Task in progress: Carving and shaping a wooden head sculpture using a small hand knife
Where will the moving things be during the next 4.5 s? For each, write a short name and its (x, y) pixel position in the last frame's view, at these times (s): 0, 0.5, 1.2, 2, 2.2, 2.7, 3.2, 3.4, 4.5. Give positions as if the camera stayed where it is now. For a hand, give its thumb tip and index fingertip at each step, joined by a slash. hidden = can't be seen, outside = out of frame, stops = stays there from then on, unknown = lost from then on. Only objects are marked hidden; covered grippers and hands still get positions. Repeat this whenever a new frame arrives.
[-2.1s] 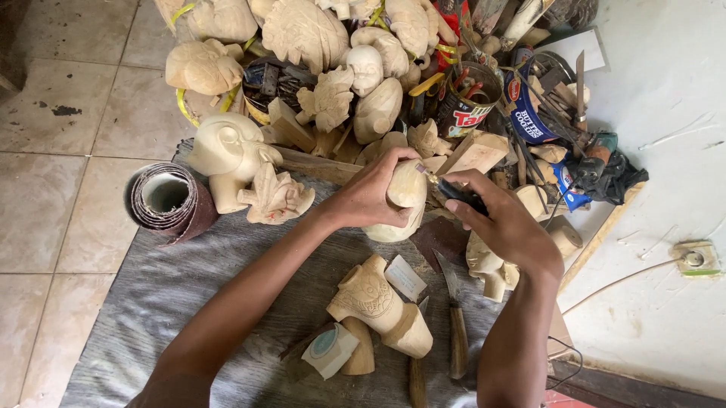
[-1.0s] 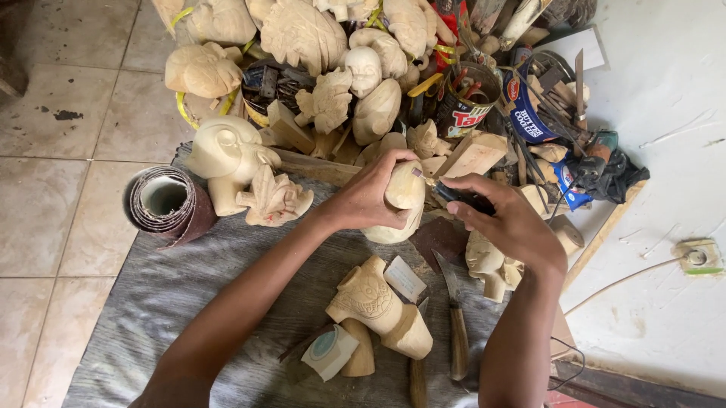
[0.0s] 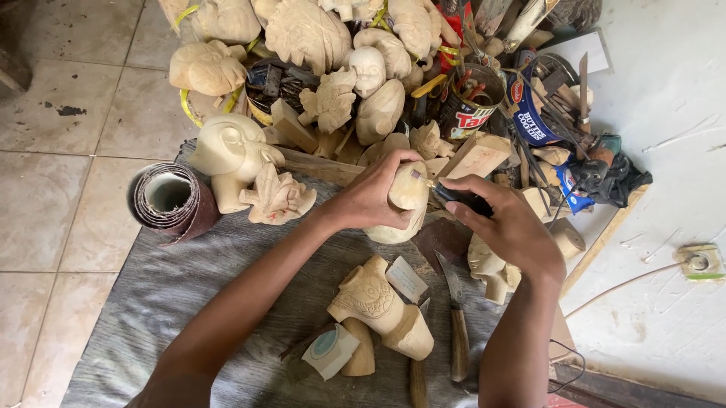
small black rotary carving tool: (459, 198) (460, 209) (463, 212) (463, 204) (462, 198) (463, 207) (465, 213) (464, 204) (458, 208)
right hand: (453, 210)/(439, 185) (449, 225)/(435, 201) (455, 226)/(440, 199) (452, 215)/(442, 191) (458, 209)/(445, 181) (455, 218)/(442, 193) (454, 225)/(442, 201) (455, 219)/(444, 193) (453, 221)/(435, 191)

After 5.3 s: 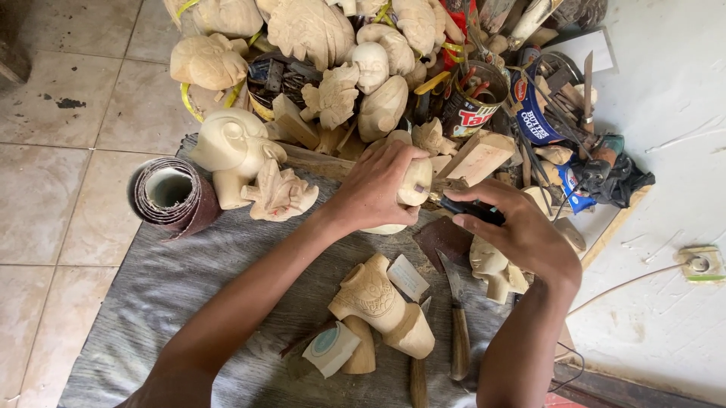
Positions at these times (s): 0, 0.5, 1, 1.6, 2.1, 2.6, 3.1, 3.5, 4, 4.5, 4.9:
small black rotary carving tool: (467, 209) (474, 199) (473, 200) (467, 213) (475, 196) (474, 199) (475, 200) (479, 193) (472, 191) (471, 197) (474, 190)
right hand: (457, 221)/(446, 199) (462, 212)/(451, 189) (459, 212)/(450, 189) (452, 227)/(443, 206) (465, 211)/(453, 187) (463, 210)/(452, 190) (464, 212)/(454, 193) (467, 206)/(460, 181) (460, 202)/(451, 182) (460, 208)/(450, 189) (462, 200)/(452, 178)

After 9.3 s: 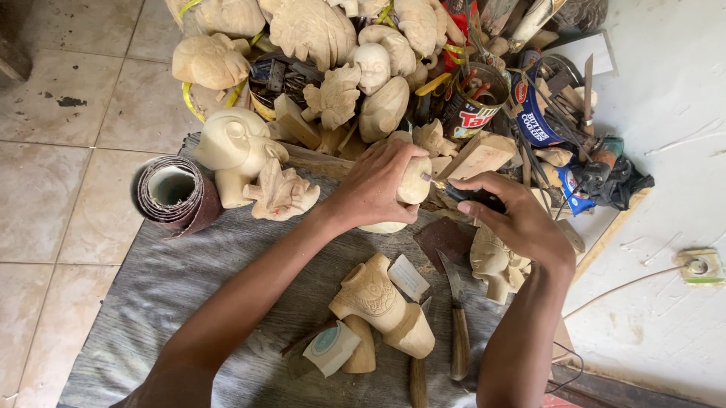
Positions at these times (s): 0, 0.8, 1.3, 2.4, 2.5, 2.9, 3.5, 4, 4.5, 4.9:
right hand: (459, 207)/(450, 189) (458, 211)/(448, 192) (459, 208)/(448, 189) (462, 206)/(452, 187) (458, 210)/(446, 192) (456, 214)/(446, 198) (458, 209)/(450, 190) (464, 206)/(454, 185) (473, 207)/(465, 179) (462, 207)/(455, 185)

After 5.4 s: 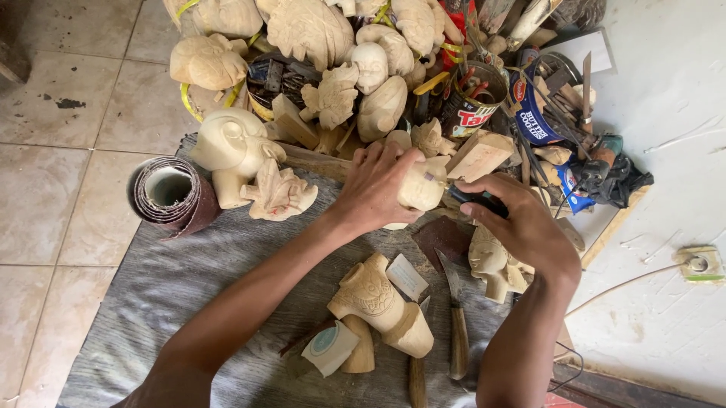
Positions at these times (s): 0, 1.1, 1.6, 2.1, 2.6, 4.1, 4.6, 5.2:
pale wooden head sculpture: (414, 189) (413, 188) (415, 188) (414, 187) (414, 186) (397, 198) (395, 199) (387, 205)
left hand: (414, 209)/(419, 158) (413, 205)/(418, 157) (413, 206)/(418, 157) (414, 204)/(416, 154) (416, 206)/(418, 155) (410, 210)/(404, 163) stops
right hand: (464, 205)/(456, 192) (458, 211)/(450, 193) (458, 213)/(449, 200) (453, 211)/(444, 196) (457, 212)/(448, 195) stops

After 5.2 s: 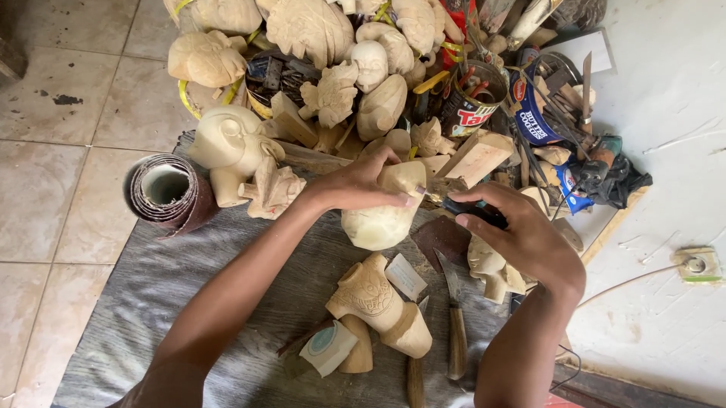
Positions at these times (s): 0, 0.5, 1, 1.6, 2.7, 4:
pale wooden head sculpture: (388, 206) (394, 213) (388, 210) (402, 215) (398, 210) (390, 206)
left hand: (413, 204)/(404, 168) (420, 214)/(413, 178) (419, 204)/(422, 152) (429, 234)/(440, 178) (421, 222)/(436, 169) (409, 213)/(423, 164)
right hand: (459, 217)/(449, 200) (464, 212)/(454, 196) (476, 215)/(462, 191) (462, 214)/(452, 196) (465, 212)/(453, 194) (455, 211)/(440, 196)

